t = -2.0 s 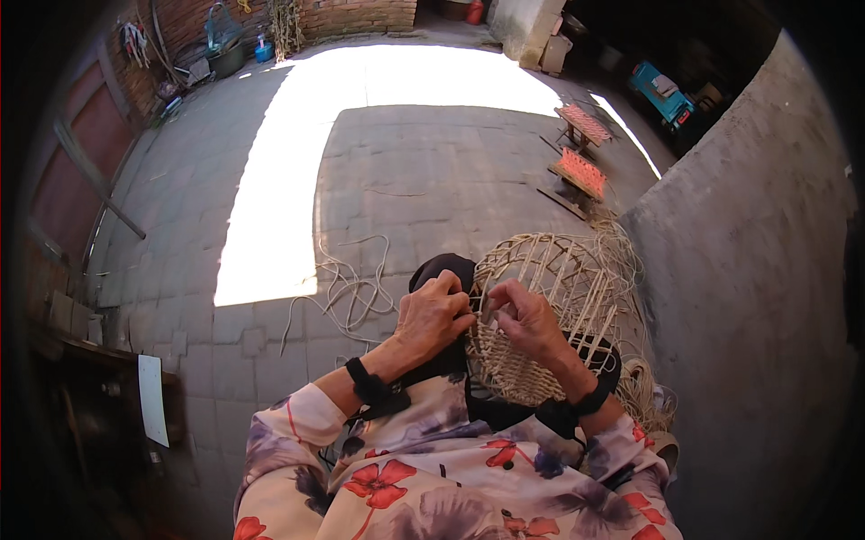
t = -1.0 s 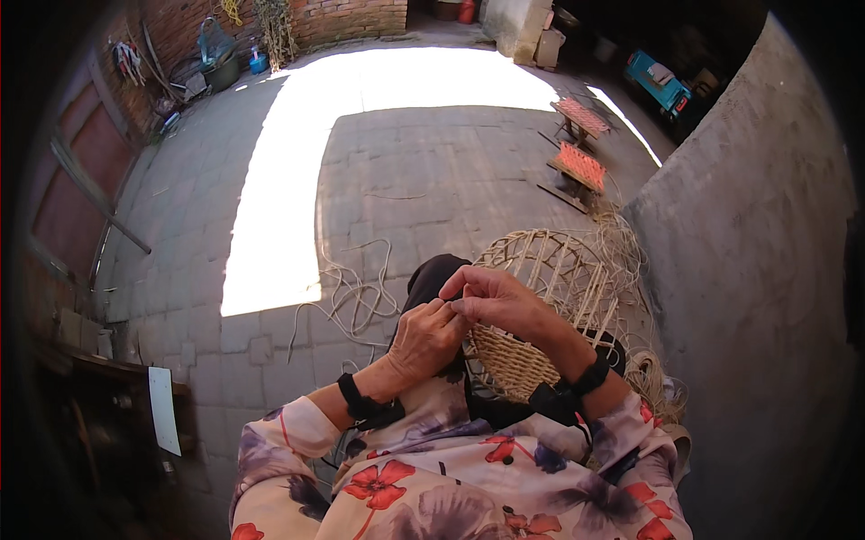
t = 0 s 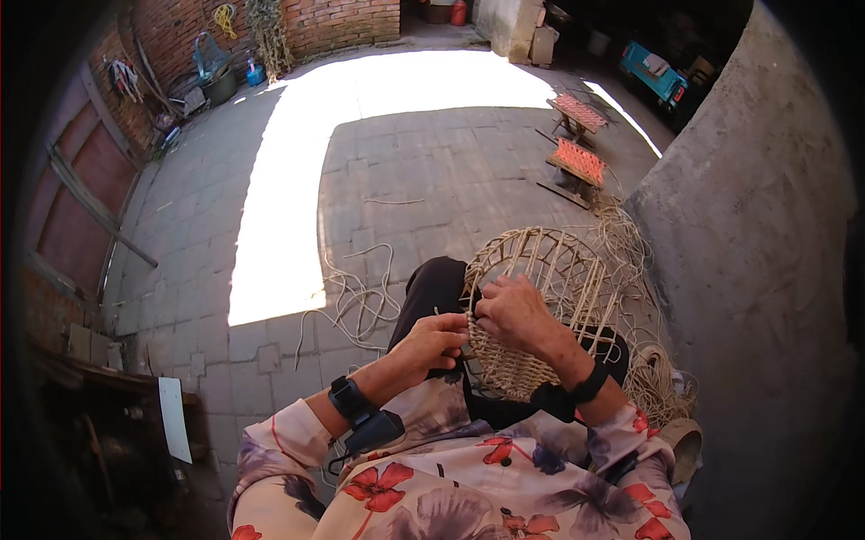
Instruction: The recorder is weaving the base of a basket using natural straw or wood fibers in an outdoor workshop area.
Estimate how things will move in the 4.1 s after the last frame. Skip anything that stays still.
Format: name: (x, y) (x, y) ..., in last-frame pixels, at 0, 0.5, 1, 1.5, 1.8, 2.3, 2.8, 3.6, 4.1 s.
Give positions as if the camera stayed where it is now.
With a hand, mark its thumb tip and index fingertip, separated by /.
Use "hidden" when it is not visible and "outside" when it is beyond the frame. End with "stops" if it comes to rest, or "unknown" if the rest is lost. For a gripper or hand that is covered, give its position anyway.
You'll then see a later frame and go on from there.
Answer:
left hand: (467, 336)/(472, 324) (453, 323)/(462, 307) (457, 319)/(475, 310) (486, 316)/(489, 325) (474, 298)/(491, 299) (494, 324)/(491, 324) (484, 323)/(469, 323) (476, 321)/(462, 321) (495, 329)/(497, 324)
right hand: (483, 323)/(486, 317) (482, 313)/(483, 309) (513, 342)/(511, 337) (546, 353)/(544, 352) (551, 355)/(547, 354) (550, 314)/(546, 317) (500, 303)/(503, 300) (509, 330)/(509, 321) (516, 348)/(523, 345)

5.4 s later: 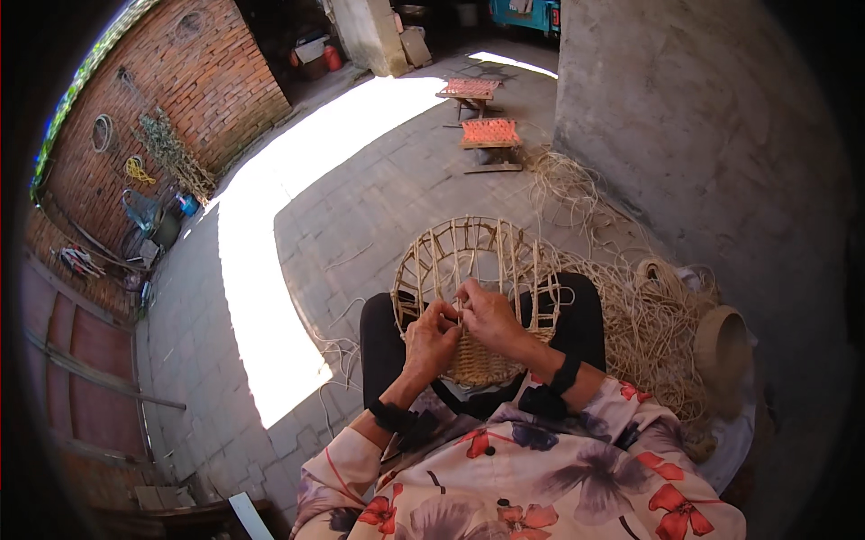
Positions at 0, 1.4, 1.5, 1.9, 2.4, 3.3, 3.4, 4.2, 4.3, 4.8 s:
partly woven round basket frame: (474, 297) (472, 299) (472, 297) (472, 297) (467, 296) (479, 290) (470, 284) (458, 294) (457, 290) (468, 291)
long straw cord: hidden hidden hidden hidden hidden hidden hidden (654, 379) (651, 369) (595, 378)
left hand: (456, 329)/(451, 317) (440, 337)/(440, 329) (446, 342)/(446, 335) (450, 337)/(449, 334) (441, 333)/(438, 326) (455, 292)/(462, 279) (454, 285)/(460, 271) (451, 305)/(443, 292) (450, 309)/(443, 296) (460, 309)/(456, 305)
right hand: (465, 311)/(464, 299) (472, 336)/(476, 327) (471, 336)/(474, 327) (473, 338)/(470, 332) (461, 340)/(459, 337) (498, 335)/(488, 318) (516, 323)/(509, 305) (659, 360)/(653, 363) (641, 372)/(637, 378) (599, 382)/(601, 382)

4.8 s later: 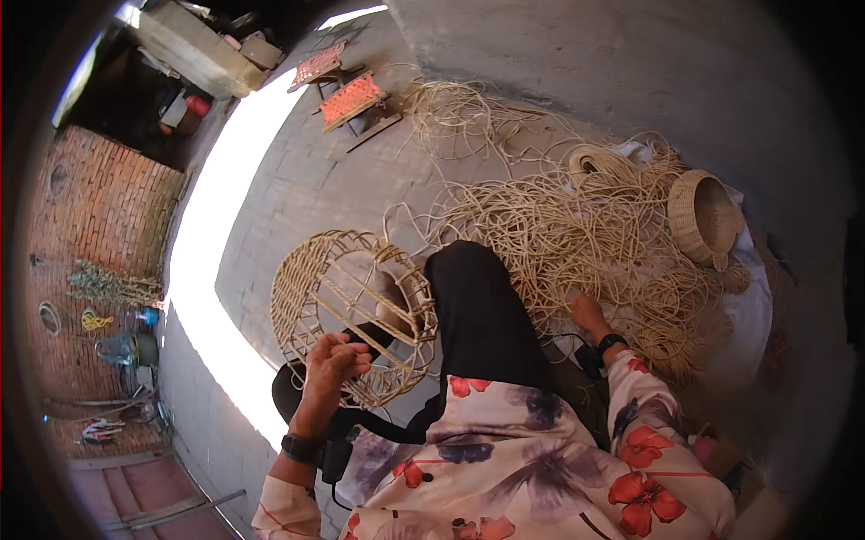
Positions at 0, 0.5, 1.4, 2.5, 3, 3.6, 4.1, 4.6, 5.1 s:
partly woven round basket frame: (354, 317) (364, 333) (365, 319) (357, 330) (343, 353) (343, 353) (343, 353) (350, 344) (356, 340)
long straw cord: (565, 305) (561, 295) (519, 237) (424, 264) (395, 378) (423, 352) (382, 380) (403, 368) (450, 333)
left hand: (349, 347)/(348, 340) (372, 350)/(371, 341) (379, 343)/(371, 333) (365, 351)/(358, 332) (309, 346)/(332, 347) (287, 387)/(299, 384) (362, 399)/(379, 386) (384, 415)/(379, 408) (381, 413)/(372, 408)
right hand: (571, 309)/(573, 307) (563, 294)/(566, 296) (529, 231)/(514, 234) (433, 279)/(438, 278) (392, 359)/(380, 335) (554, 252)/(547, 231) (402, 371)/(404, 372) (416, 360)/(411, 360) (424, 388)/(424, 383)

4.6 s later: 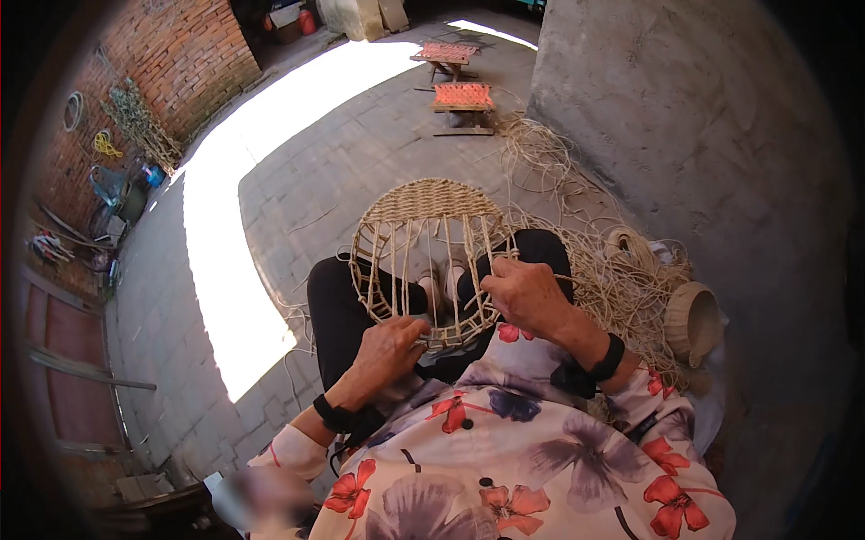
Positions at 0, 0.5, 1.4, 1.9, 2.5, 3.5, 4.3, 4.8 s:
long straw cord: (476, 301) (524, 291) (528, 284) (531, 294) (540, 307) (543, 320) (437, 310) (434, 305)
left hand: (423, 342)/(423, 333) (421, 339)/(417, 329) (405, 334)/(403, 330) (442, 342)/(437, 342) (454, 354)/(467, 348) (436, 360)/(446, 355) (404, 261)/(403, 259) (405, 273)/(403, 261)
right hand: (496, 296)/(494, 293) (475, 331)/(470, 330) (470, 306)/(472, 303) (462, 321)/(455, 315) (460, 330)/(453, 315) (470, 329)/(463, 319) (468, 340)/(456, 324) (477, 340)/(457, 330)

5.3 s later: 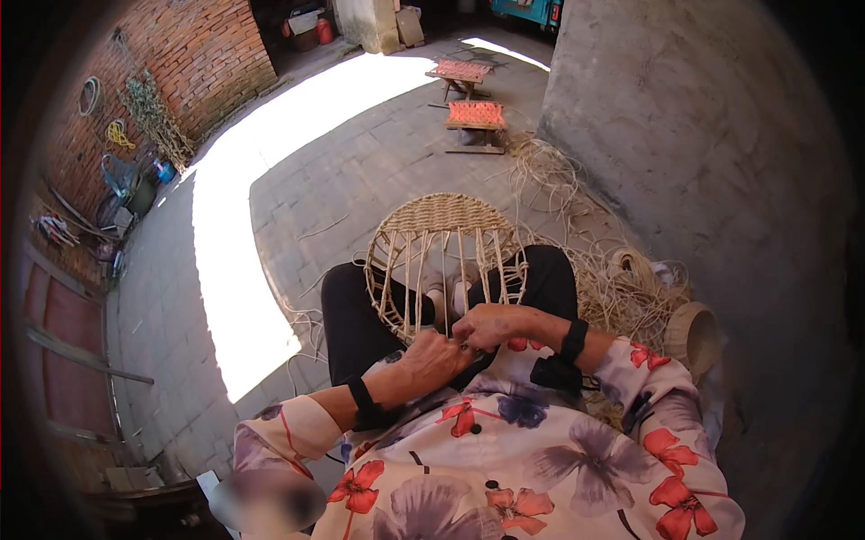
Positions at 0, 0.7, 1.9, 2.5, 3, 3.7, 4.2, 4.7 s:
long straw cord: (462, 343) (471, 346) (454, 334) (455, 313) (451, 326) (455, 345) (447, 331) (448, 331)
left hand: (450, 359)/(463, 352) (464, 376)/(476, 368) (447, 361)/(465, 354) (451, 323)/(446, 320) (455, 302)/(448, 299) (437, 374)/(445, 350) (440, 340)/(432, 338) (442, 333)/(435, 331)
right hand: (475, 351)/(464, 347) (474, 347)/(462, 338) (473, 349)/(463, 349) (484, 348)/(471, 349) (474, 357)/(454, 334) (465, 355)/(455, 351) (477, 337)/(458, 331) (478, 339)/(459, 342)

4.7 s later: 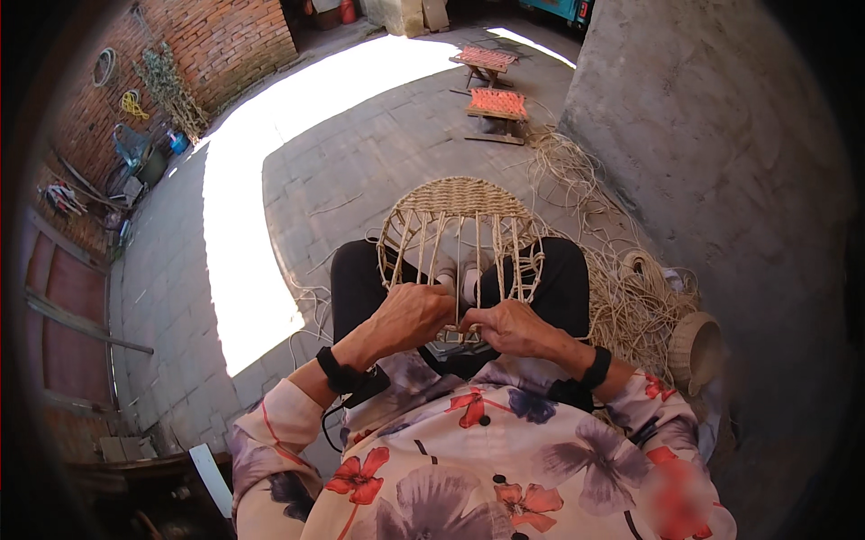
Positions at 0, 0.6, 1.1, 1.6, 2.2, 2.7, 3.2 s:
left hand: (451, 320)/(444, 318) (458, 304)/(454, 297) (445, 293)/(444, 286) (438, 362)/(449, 337) (442, 347)/(435, 345) (440, 304)/(437, 302) (430, 306)/(429, 304)
right hand: (486, 329)/(467, 331) (486, 343)/(460, 323) (481, 343)/(459, 318) (467, 339)/(459, 338) (470, 340)/(463, 334) stops

